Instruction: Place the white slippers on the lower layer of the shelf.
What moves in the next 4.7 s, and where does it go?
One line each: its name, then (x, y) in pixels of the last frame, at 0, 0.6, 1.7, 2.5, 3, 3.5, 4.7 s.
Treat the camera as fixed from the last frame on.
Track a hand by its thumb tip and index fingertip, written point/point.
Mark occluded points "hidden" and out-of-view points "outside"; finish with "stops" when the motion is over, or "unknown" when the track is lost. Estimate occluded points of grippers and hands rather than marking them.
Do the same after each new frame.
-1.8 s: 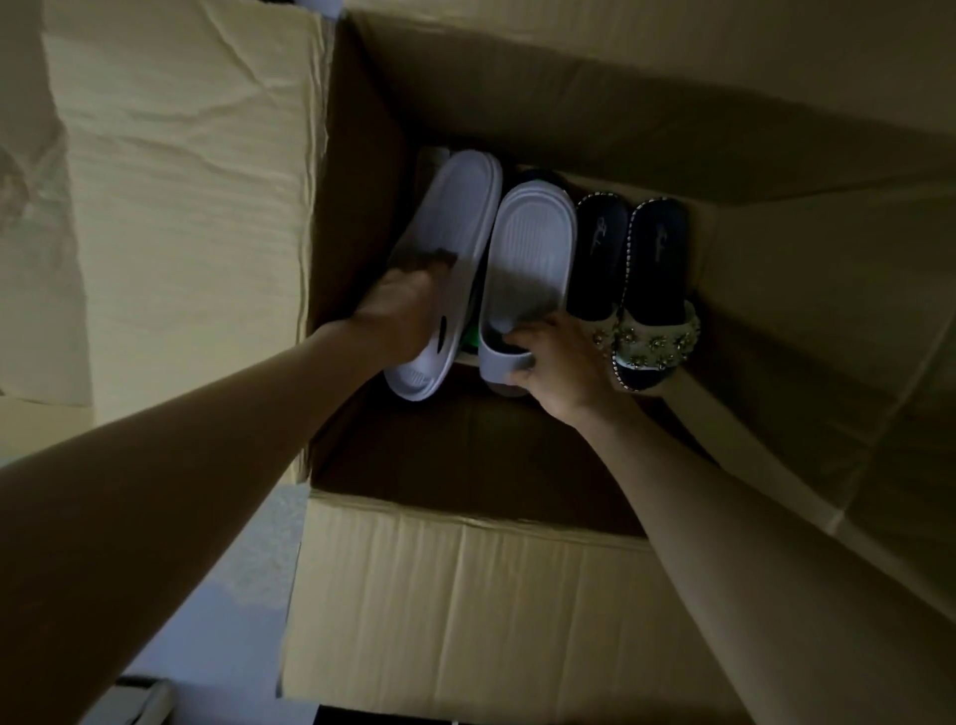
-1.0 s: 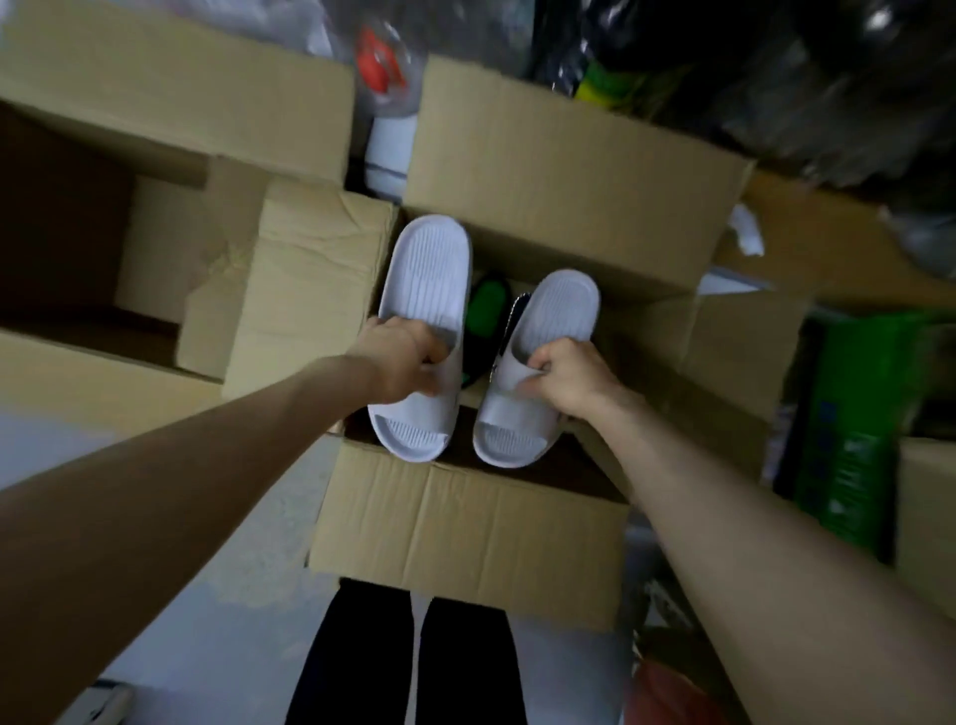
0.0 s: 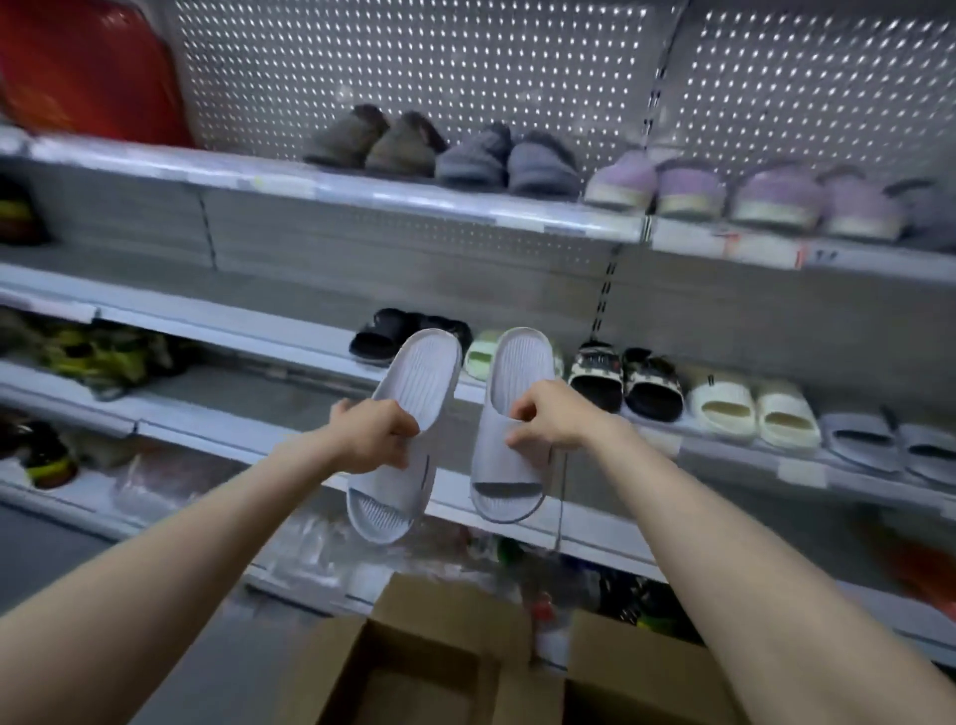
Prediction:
white slipper: (403, 433) (292, 324) stops
white slipper: (514, 425) (380, 323) (343, 311) (344, 318) stops
left hand: (402, 455)/(384, 438) (293, 330)/(287, 323) (300, 295)/(316, 288) (307, 291)/(321, 285) (324, 276)/(342, 264) (410, 306)/(441, 274) (709, 423)/(709, 399)
right hand: (507, 441)/(534, 438) (379, 321)/(386, 306) (331, 289)/(338, 290) (340, 296)/(347, 293) (366, 284)/(378, 278) (475, 316)/(495, 299) (769, 441)/(769, 427)

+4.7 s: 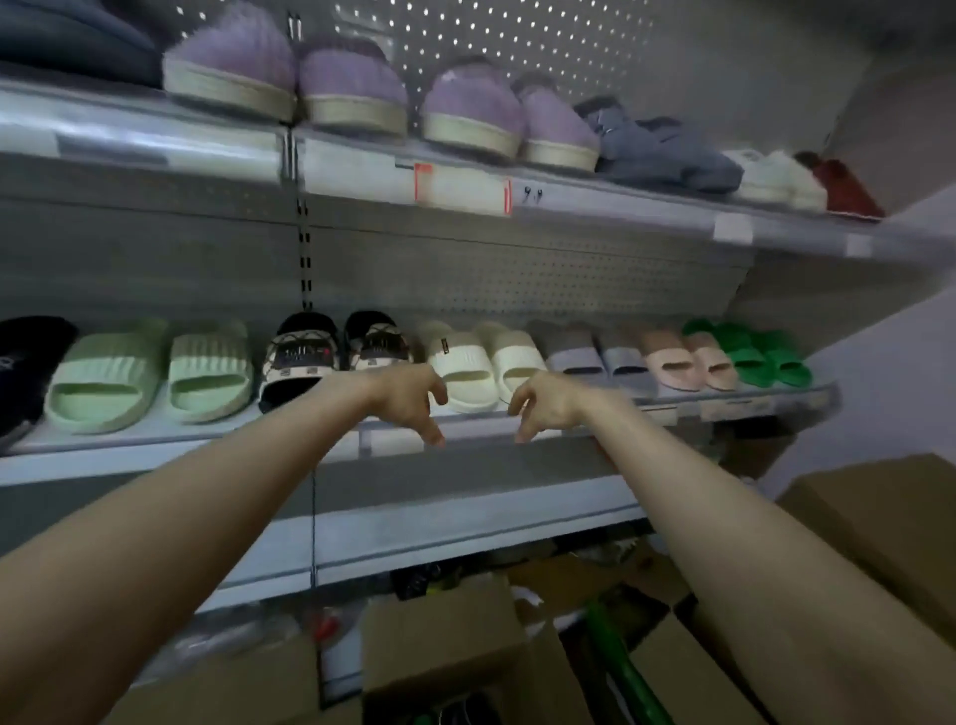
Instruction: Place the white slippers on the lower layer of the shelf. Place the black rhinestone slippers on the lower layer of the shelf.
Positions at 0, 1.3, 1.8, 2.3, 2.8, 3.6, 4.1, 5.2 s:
black rhinestone slipper: hidden outside outside outside (488, 720) outside hidden outside
left hand: (446, 444)/(444, 398) outside outside outside outside outside unknown
right hand: (513, 443)/(510, 417) outside outside outside outside outside outside outside

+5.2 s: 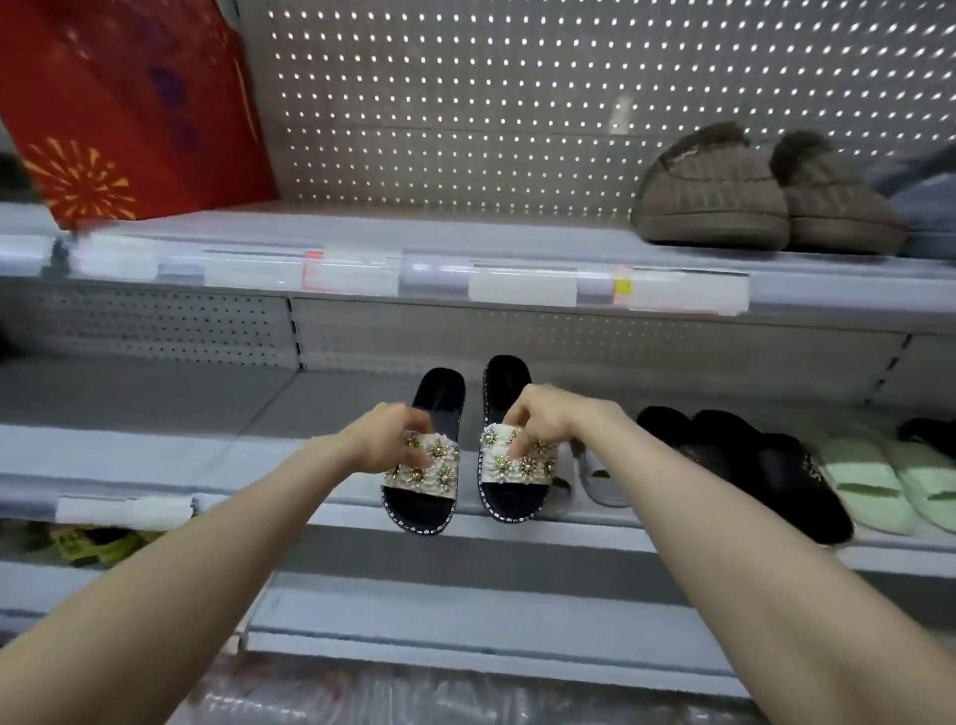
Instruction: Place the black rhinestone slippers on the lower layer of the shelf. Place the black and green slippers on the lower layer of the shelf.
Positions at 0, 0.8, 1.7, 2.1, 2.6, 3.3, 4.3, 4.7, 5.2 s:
black rhinestone slipper: (427, 451) (413, 437) stops
black rhinestone slipper: (512, 439) (474, 431) stops
left hand: (434, 457)/(426, 433) (414, 426)/(416, 409) (411, 425)/(420, 402) (474, 416)/(476, 386) (737, 493)/(726, 423) unknown
right hand: (506, 459)/(501, 436) (463, 429)/(466, 416) (460, 424)/(465, 405) (527, 416)/(541, 395) (861, 517)/(850, 472) unknown

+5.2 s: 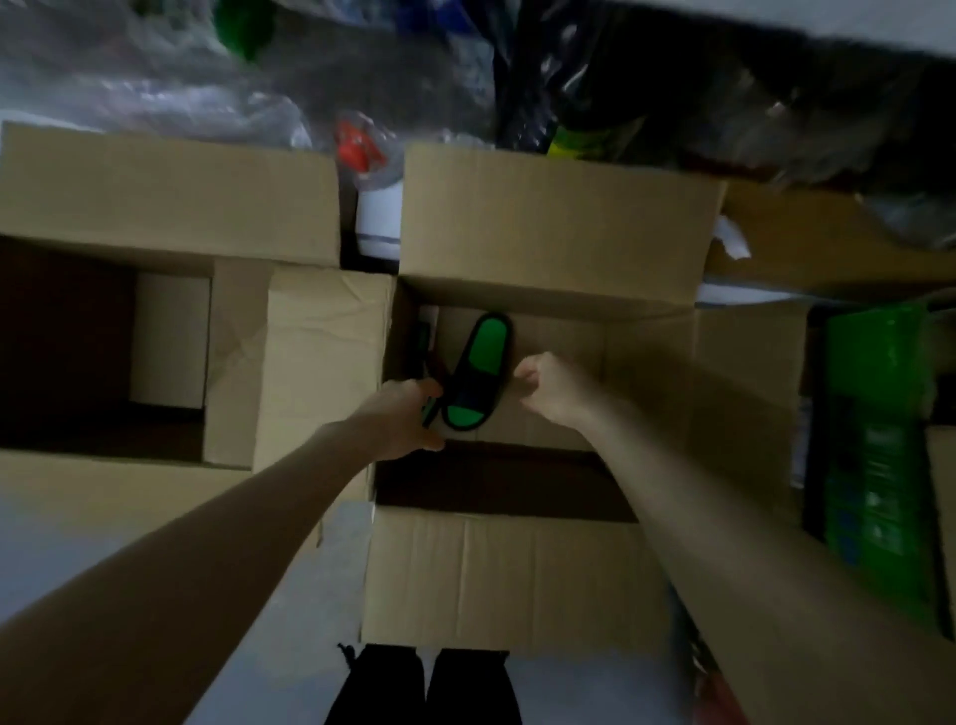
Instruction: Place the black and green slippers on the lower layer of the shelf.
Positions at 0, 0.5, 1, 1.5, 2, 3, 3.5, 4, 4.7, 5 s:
black and green slipper: (427, 371) (427, 371) (422, 365) (447, 407) outside hidden hidden hidden hidden hidden
black and green slipper: (478, 372) (478, 372) (482, 373) (516, 403) (457, 368) hidden hidden hidden hidden hidden
left hand: (444, 443)/(438, 384) (436, 422)/(438, 377) (430, 399)/(435, 384) (453, 425)/(446, 404) (145, 516)/(131, 431) unknown
right hand: (516, 400)/(513, 367) (495, 409)/(496, 381) (477, 402)/(480, 379) (504, 417)/(514, 394) (404, 468)/(453, 347) unknown

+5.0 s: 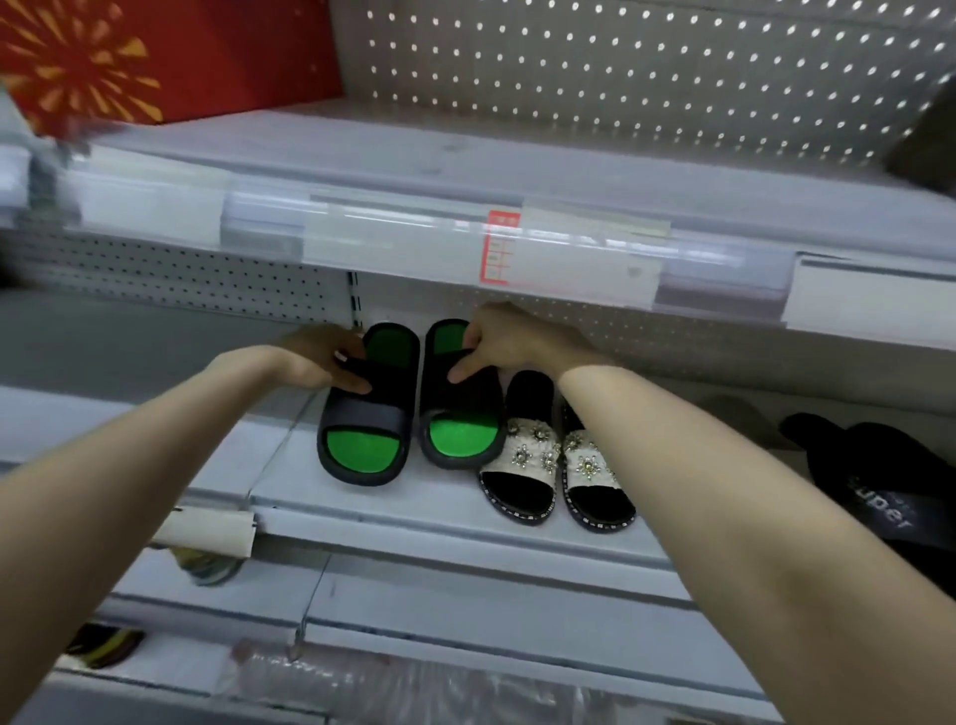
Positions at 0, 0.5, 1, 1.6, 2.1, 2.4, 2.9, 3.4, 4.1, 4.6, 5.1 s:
black and green slipper: (370, 404) (364, 418) (368, 423) (367, 428) (368, 428) (368, 425) (368, 421) (368, 412) (367, 404) stops
black and green slipper: (460, 395) (431, 424) (438, 430) (440, 430) (439, 431) (438, 431) (436, 428) (434, 415) (433, 407) stops
left hand: (374, 384)/(365, 363) (360, 400)/(359, 383) (360, 406)/(351, 398) (355, 457)/(382, 371) (342, 491)/(384, 375) (344, 487)/(385, 373) (344, 484)/(385, 369) (345, 466)/(383, 361) (345, 458)/(377, 354) stops
right hand: (448, 380)/(471, 364) (420, 414)/(456, 390) (424, 417)/(454, 405) (422, 451)/(442, 375) (429, 476)/(429, 379) (418, 475)/(426, 380) (417, 485)/(425, 379) (416, 469)/(423, 368) (413, 460)/(423, 363) stops

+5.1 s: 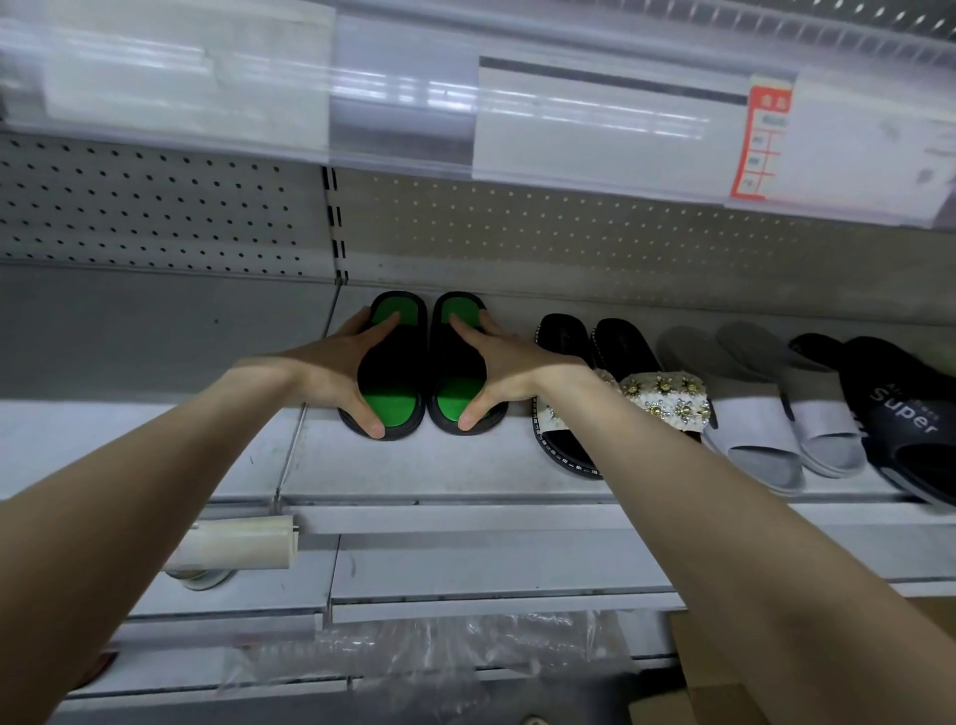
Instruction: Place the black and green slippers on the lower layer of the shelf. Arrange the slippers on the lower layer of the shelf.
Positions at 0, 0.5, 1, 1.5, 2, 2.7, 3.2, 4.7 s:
black rhinestone slipper: (565, 404) (565, 404) (565, 404) (594, 407) (589, 404) (579, 380) (580, 376) (579, 366)
black rhinestone slipper: (654, 393) (654, 393) (654, 393) (671, 408) (655, 402) (647, 379) (647, 376) (643, 368)
left hand: (384, 432)/(399, 308) (386, 431)/(397, 307) (464, 372)/(459, 305) (615, 436)/(588, 349) (602, 442)/(595, 357) (597, 410)/(592, 335) (601, 407)/(596, 333) (590, 392)/(587, 329)
right hand: (464, 426)/(450, 313) (463, 423)/(452, 311) (541, 368)/(533, 309) (683, 424)/(669, 358) (675, 439)/(659, 380) (663, 406)/(633, 340) (662, 407)/(630, 345) (652, 397)/(633, 329)

